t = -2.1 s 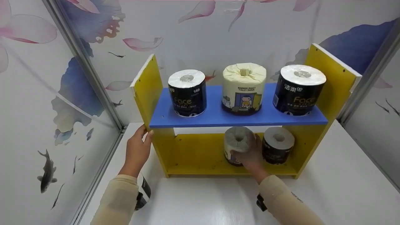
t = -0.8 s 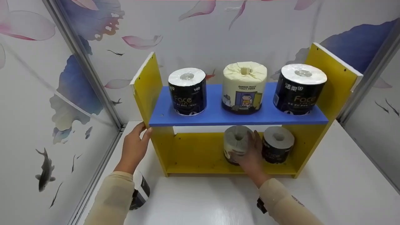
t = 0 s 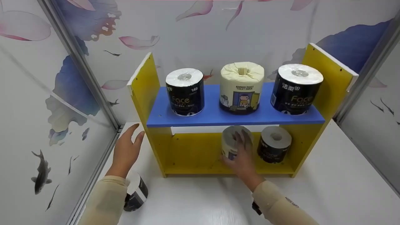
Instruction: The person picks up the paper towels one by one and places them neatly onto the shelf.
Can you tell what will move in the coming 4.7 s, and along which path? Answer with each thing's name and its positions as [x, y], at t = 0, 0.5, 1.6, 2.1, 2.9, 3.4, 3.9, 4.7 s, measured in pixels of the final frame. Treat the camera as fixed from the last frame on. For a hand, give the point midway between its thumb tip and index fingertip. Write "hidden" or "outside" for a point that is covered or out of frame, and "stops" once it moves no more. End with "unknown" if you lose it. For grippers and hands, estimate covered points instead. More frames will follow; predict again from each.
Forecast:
black-wrapped paper roll: [134, 191] [134, 191] [134, 191] [134, 191] [134, 191] [134, 191] [134, 191] [106, 184]
left hand: [145, 128] [137, 130] [110, 151] unknown
right hand: [230, 144] [215, 149] [179, 164] [168, 169] [146, 176] [137, 183] unknown

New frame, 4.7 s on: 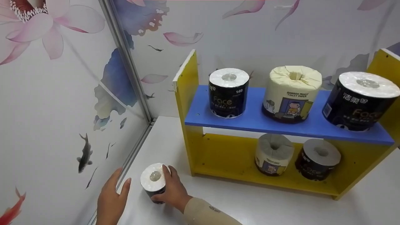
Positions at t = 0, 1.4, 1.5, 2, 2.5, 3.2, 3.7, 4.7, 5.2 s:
black-wrapped paper roll: [156, 182] [167, 183] [167, 183] [174, 183] [187, 178] [202, 169] [215, 161] [230, 150] [226, 148]
left hand: [131, 172] [143, 166] [145, 164] [155, 154] [163, 145] [174, 132] [182, 126] [189, 121] [189, 120]
right hand: [161, 180] [170, 182] [170, 182] [178, 182] [190, 178] [207, 169] [219, 161] [234, 148] [230, 146]

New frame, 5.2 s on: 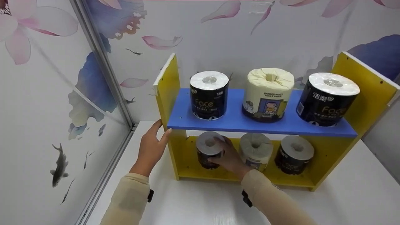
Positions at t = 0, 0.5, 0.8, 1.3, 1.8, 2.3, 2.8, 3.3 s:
right hand: [214, 147] [212, 148] [212, 148] [212, 148] [212, 148] [212, 148] [213, 148] [223, 149]

